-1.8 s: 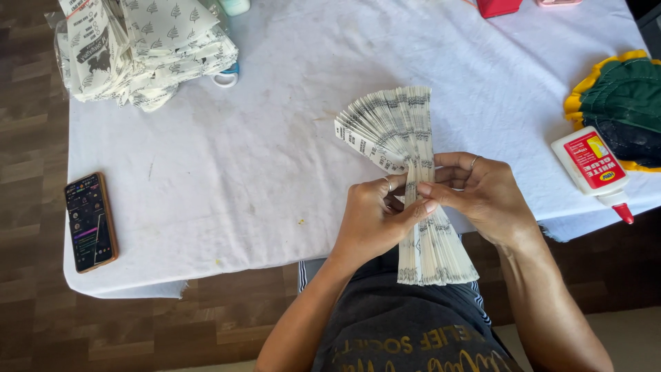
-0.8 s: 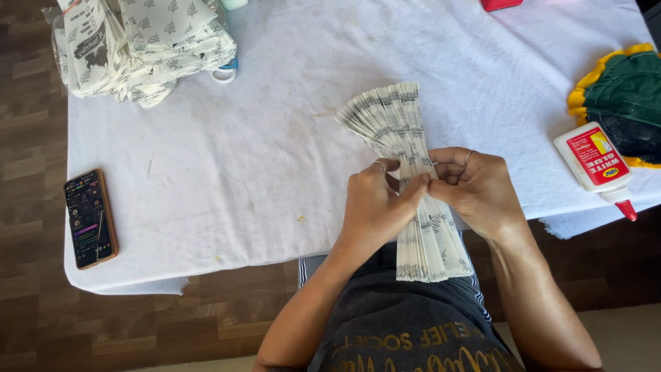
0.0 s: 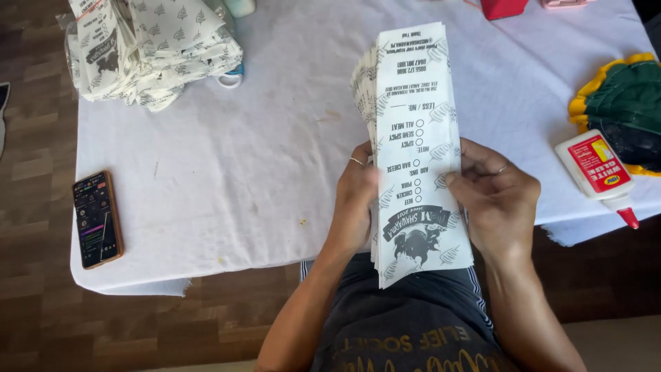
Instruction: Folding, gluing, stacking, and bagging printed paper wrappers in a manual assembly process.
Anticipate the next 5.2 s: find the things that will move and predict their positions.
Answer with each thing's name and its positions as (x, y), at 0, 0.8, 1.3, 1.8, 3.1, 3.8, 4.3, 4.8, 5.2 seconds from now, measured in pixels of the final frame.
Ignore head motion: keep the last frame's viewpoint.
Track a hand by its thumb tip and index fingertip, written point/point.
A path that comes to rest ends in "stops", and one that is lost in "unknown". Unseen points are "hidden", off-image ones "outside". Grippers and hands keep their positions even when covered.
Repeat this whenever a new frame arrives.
stack of printed paper wrappers: (416, 155) (429, 119) (425, 103) (433, 108) (397, 157) (427, 179) (425, 178) (415, 171) (415, 171)
left hand: (396, 175)/(389, 143) (409, 179)/(353, 103) (411, 177)/(354, 105) (417, 184)/(361, 112) (397, 171)/(378, 143) (364, 201)/(289, 188) (371, 167)/(376, 132) (367, 166)/(369, 131) (361, 166)/(357, 128)
right hand: (444, 172)/(453, 141) (406, 206)/(420, 154) (465, 206)/(508, 116) unknown

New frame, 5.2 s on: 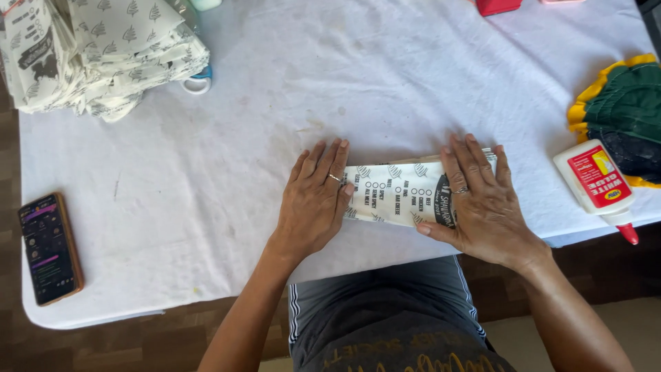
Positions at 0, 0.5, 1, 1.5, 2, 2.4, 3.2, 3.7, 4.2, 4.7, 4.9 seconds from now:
stack of printed paper wrappers: (408, 192) (399, 194) (398, 196) (404, 200) (396, 196) (419, 157) (435, 148) (390, 147) (369, 167) (393, 209) (407, 184)
left hand: (349, 186)/(344, 145) (320, 190)/(311, 148) (418, 246)/(417, 207) (423, 253)/(416, 204) (376, 242)/(343, 218) (397, 223)/(355, 157) (377, 209)/(359, 191) (353, 206)/(347, 189) (356, 201)/(347, 192) (358, 208)/(371, 200) (329, 178)/(326, 169)
right hand: (419, 227)/(442, 148) (419, 228)/(429, 155) (424, 227)/(427, 156) (414, 210)/(417, 162) (427, 203)/(420, 170) (381, 211)/(387, 196) (386, 193)/(388, 181) (402, 196)/(396, 167) (413, 195)/(411, 155) (420, 210)/(403, 171) (415, 176)/(401, 163)

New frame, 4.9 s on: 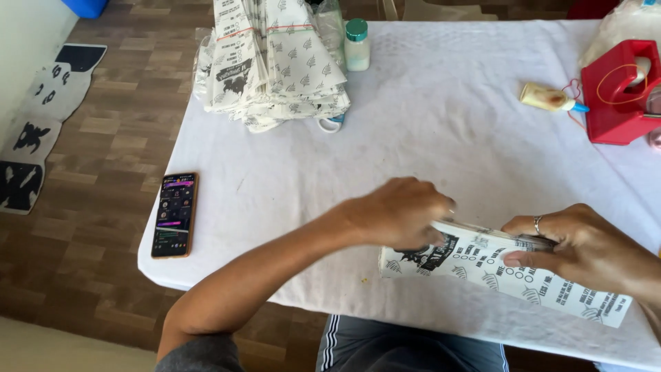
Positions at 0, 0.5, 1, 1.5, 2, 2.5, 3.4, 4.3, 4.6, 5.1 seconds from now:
stack of printed paper wrappers: (503, 269) (527, 188) (508, 196) (505, 194) (506, 195) (507, 194) (518, 199) (542, 192) (560, 188) (560, 188)
clear plastic bag: hidden hidden hidden hidden hidden hidden hidden (485, 23) (573, 102) (485, 202)
left hand: (436, 241)/(434, 232) (346, 73)/(341, 72) (325, 85)/(321, 88) (319, 85)/(311, 78) (309, 80)/(307, 81) (317, 74)/(305, 77) (316, 36)/(306, 37) outside outside/(555, 18) (464, 96)/(441, 104)
right hand: (507, 263)/(494, 246) (530, 191)/(532, 182) (518, 202)/(519, 196) (516, 200)/(515, 194) (517, 200)/(515, 195) (519, 200)/(517, 195) (525, 204)/(526, 201) (547, 196)/(550, 191) (581, 212)/(595, 118) (558, 210)/(559, 202)

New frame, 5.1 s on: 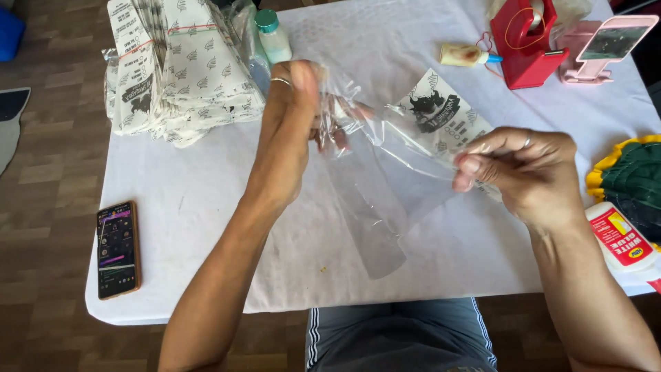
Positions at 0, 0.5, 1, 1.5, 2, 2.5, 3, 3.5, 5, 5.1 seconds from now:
stack of printed paper wrappers: (460, 132) (460, 132) (460, 132) (460, 132) (460, 132) (460, 132) (460, 132) (471, 142) (472, 184) (474, 188)
clear plastic bag: (387, 170) (448, 181) (444, 203) (448, 240) (462, 208) (443, 232) (392, 190) (360, 203) (363, 226) (357, 214)
left hand: (310, 70)/(316, 82) (401, 170)/(396, 158) (389, 185)/(388, 168) (418, 206)/(417, 188) (463, 191)/(431, 176) (428, 181)/(425, 185) (357, 197)/(342, 168) (337, 151)/(343, 153) (391, 174)/(399, 129) (401, 167)/(408, 127)
right hand: (465, 162)/(465, 154) (559, 180)/(555, 157) (556, 180)/(538, 142) (479, 201)/(469, 176) (466, 175)/(484, 161) (453, 190)/(476, 177) (438, 192)/(453, 190) (465, 165)/(485, 148) (471, 203)/(457, 159) (470, 206)/(451, 163)

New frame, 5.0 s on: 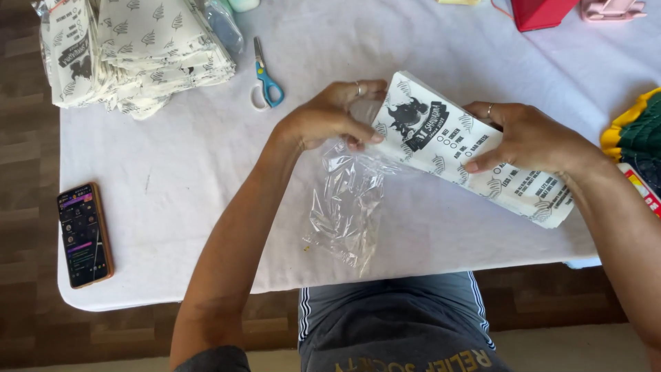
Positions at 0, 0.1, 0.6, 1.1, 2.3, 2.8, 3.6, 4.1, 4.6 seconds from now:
stack of printed paper wrappers: (470, 152) (471, 157) (469, 166) (446, 160) (462, 145) (438, 151) (461, 129) (441, 121) (435, 120)
clear plastic bag: (348, 202) (341, 189) (335, 200) (345, 129) (433, 93) (423, 93) (448, 111) (455, 117) (458, 121)
left hand: (378, 143)/(387, 88) (388, 134)/(398, 85) (377, 114)/(400, 100) (507, 109)/(507, 104) (415, 169)/(421, 165) (447, 119)/(457, 110) (435, 196)/(446, 185) (489, 178)/(502, 174) (536, 256)/(521, 256)
right hand: (468, 173)/(454, 122) (467, 176)/(447, 126) (467, 183)/(436, 138) (445, 195)/(431, 165) (470, 163)/(455, 138) (452, 173)/(441, 139) (454, 130)/(455, 114) (486, 119)/(488, 111) (434, 126)/(437, 83)

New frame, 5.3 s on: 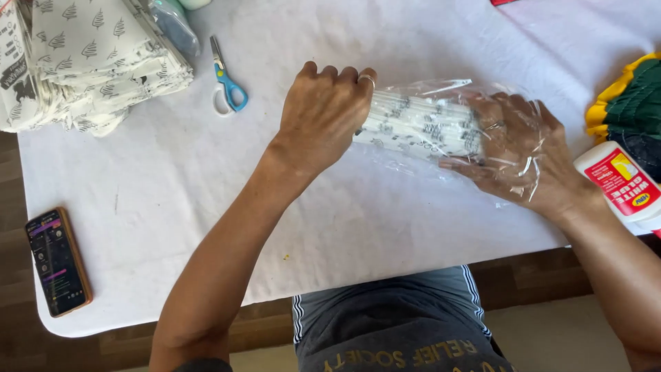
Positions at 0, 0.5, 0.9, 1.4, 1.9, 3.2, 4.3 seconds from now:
stack of printed paper wrappers: (390, 122) (397, 145) (378, 144) (375, 138) (375, 138) (384, 145) outside
clear plastic bag: (423, 129) (411, 135) (389, 140) (382, 135) (383, 128) (385, 129) outside
left hand: (321, 106)/(353, 89) (349, 164)/(332, 123) (437, 150)/(414, 128) (448, 93)/(428, 98) (451, 66)/(442, 68) (320, 91)/(286, 103) outside
right hand: (444, 161)/(460, 95) (467, 155)/(462, 116) (448, 139)/(426, 108) (464, 118)/(445, 118) (464, 98)/(497, 44) (453, 98)/(467, 99) outside

